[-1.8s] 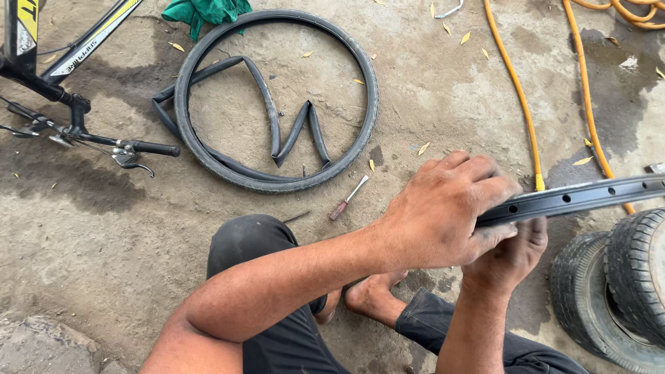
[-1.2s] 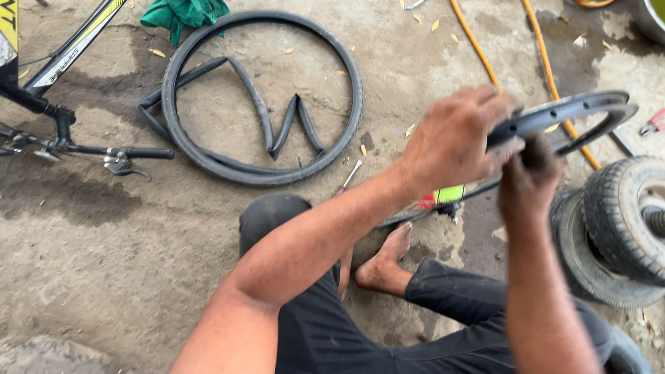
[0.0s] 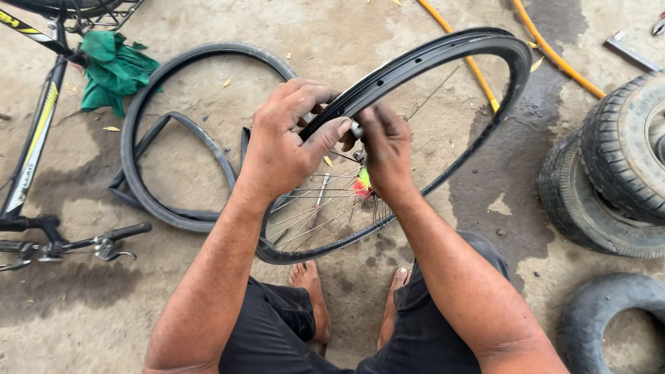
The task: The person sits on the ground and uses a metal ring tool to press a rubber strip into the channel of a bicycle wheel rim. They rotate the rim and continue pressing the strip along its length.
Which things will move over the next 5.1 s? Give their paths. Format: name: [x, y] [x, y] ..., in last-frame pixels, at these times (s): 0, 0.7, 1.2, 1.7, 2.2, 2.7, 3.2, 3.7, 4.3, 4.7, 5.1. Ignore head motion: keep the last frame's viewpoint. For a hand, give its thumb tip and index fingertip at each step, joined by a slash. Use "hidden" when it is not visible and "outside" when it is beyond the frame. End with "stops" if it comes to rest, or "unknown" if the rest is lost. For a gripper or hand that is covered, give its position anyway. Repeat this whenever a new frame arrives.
black bicycle wheel rim with spokes and hub: [390, 151] [380, 150] [381, 148] [355, 171] [351, 169] [353, 174] [362, 176] [356, 181] [364, 177] stops
metal ring spoke wrench: [356, 129] [348, 120] [411, 78] [408, 110] [355, 125] [377, 120] [383, 131] [388, 135] [381, 130] [389, 130] [389, 130]
left hand: [345, 120]/[336, 95] [344, 116]/[333, 79] [329, 131]/[338, 88] [343, 137]/[347, 106] [330, 135]/[330, 106] [347, 138]/[350, 108] [361, 148]/[365, 114] [368, 146]/[368, 119] [362, 144]/[365, 112] [369, 144]/[370, 116] [365, 149]/[368, 122]
right hand: [363, 111]/[350, 112] [354, 124]/[344, 116] [399, 89]/[405, 79] [396, 121]/[408, 112] [358, 138]/[352, 113] [390, 120]/[375, 104] [395, 120]/[385, 105] [391, 124]/[383, 115] [376, 146]/[381, 116] [396, 135]/[384, 129] [402, 129]/[388, 132]

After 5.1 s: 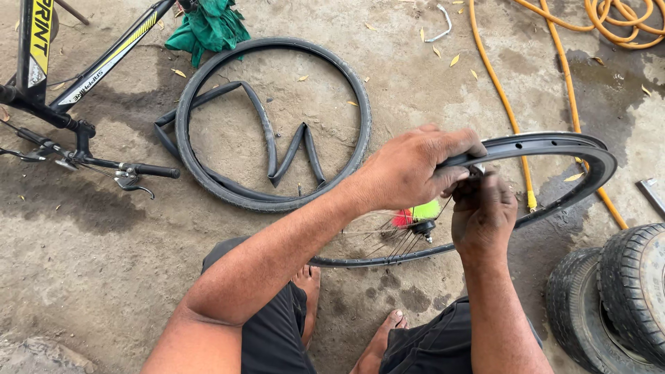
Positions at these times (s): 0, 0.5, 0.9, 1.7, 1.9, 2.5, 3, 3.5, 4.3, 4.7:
left hand: [462, 176]/[474, 155] [471, 187]/[492, 154] [461, 176]/[477, 146] [464, 179]/[482, 147] [467, 178]/[484, 146] [465, 177]/[483, 144] [463, 173]/[479, 140] [467, 179]/[482, 142] [463, 181]/[481, 146] [461, 183]/[480, 149]
right hand: [491, 174]/[473, 172] [491, 165]/[487, 171] [456, 170]/[469, 157] [462, 176]/[484, 161] [482, 171]/[493, 168] [462, 172]/[475, 159] [476, 177]/[482, 156] [499, 163]/[481, 162] [500, 173]/[481, 173] [462, 181]/[480, 159]

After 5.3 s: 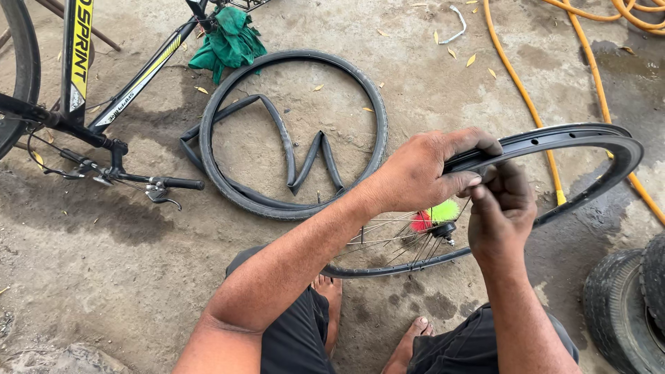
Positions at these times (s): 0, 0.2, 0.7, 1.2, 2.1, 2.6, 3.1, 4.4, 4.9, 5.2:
black bicycle wheel rim with spokes and hub: [470, 204] [470, 202] [470, 205] [470, 206] [472, 212] [463, 211] [459, 213] hidden hidden hidden
metal ring spoke wrench: [482, 177] [496, 171] [486, 176] [496, 177] [485, 177] [495, 176] [489, 177] hidden [393, 212] [393, 212]
right hand: [479, 187]/[491, 160] [491, 173]/[488, 163] [483, 182]/[487, 166] [518, 173]/[503, 170] [492, 180]/[492, 158] [503, 177]/[498, 166] [482, 179]/[494, 150] [530, 184]/[510, 186] [513, 201]/[503, 208] [457, 211]/[461, 209]

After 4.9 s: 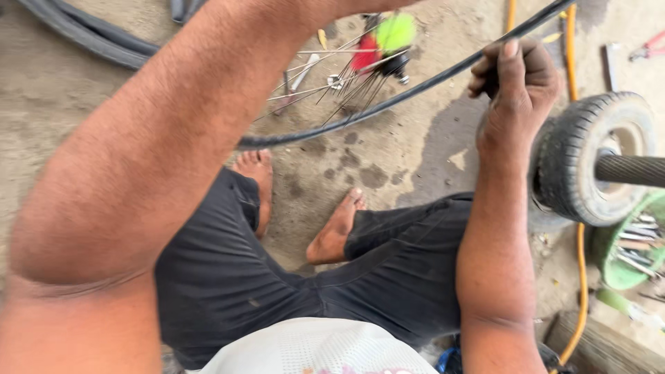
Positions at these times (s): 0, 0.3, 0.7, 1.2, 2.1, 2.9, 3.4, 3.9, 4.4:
black bicycle wheel rim with spokes and hub: hidden hidden outside outside outside outside [528, 8] outside outside
metal ring spoke wrench: [335, 82] [335, 82] [335, 82] [335, 82] hidden [592, 36] outside hidden hidden
right hand: [509, 42]/[490, 55] [417, 63]/[421, 59] [343, 93]/[352, 76] [337, 111]/[344, 92] [336, 119]/[333, 92] [529, 40]/[543, 37] outside outside outside

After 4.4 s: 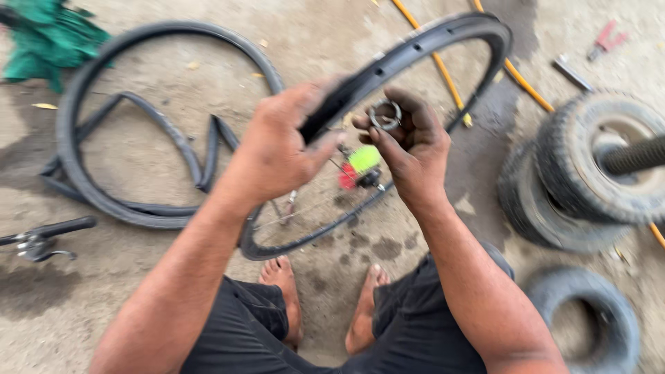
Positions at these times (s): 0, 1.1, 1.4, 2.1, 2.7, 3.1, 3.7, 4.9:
black bicycle wheel rim with spokes and hub: [369, 148] [363, 150] [364, 146] [365, 145] [364, 151] [367, 152] [369, 154] [382, 160]
metal ring spoke wrench: [386, 115] [369, 116] [367, 116] [356, 117] [366, 122] [367, 120] [369, 121] [358, 134]
left hand: [338, 136]/[339, 80] [331, 127]/[330, 71] [329, 129]/[333, 71] [340, 126]/[337, 68] [349, 130]/[344, 106] [348, 132]/[341, 109] [354, 135]/[348, 113] [350, 143]/[350, 115]
right hand: [375, 133]/[389, 97] [355, 134]/[372, 98] [351, 133]/[370, 93] [354, 139]/[352, 102] [371, 130]/[366, 110] [373, 129]/[364, 112] [375, 120]/[366, 108] [354, 148]/[354, 117]

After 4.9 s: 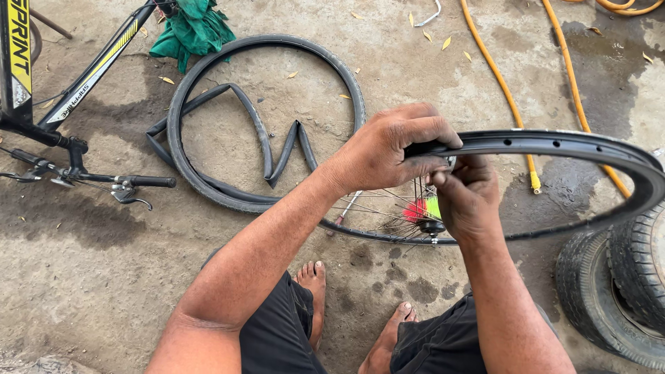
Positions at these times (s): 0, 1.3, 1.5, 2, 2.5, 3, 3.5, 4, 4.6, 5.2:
black bicycle wheel rim with spokes and hub: [473, 192] [468, 183] [473, 187] [468, 180] [452, 192] [464, 189] [465, 189] [472, 195] [470, 189] [468, 195]
metal ring spoke wrench: [449, 163] [459, 153] [457, 158] [465, 152] [474, 162] [468, 159] [461, 161] [477, 167] [478, 163] [472, 174]
left hand: [444, 169]/[454, 143] [442, 154]/[453, 131] [448, 165]/[460, 139] [456, 160]/[468, 138] [460, 170]/[471, 148] [459, 168]/[468, 144] [452, 173]/[464, 147] [464, 177]/[476, 150] [463, 175]/[474, 152] [460, 183]/[473, 153]
right hand: [442, 175]/[450, 146] [464, 157]/[450, 149] [471, 151]/[452, 150] [456, 160]/[464, 150] [478, 158]/[458, 158] [489, 160]/[456, 164] [456, 176]/[462, 145] [477, 161]/[474, 145] [480, 164]/[463, 169] [478, 169]/[454, 169]

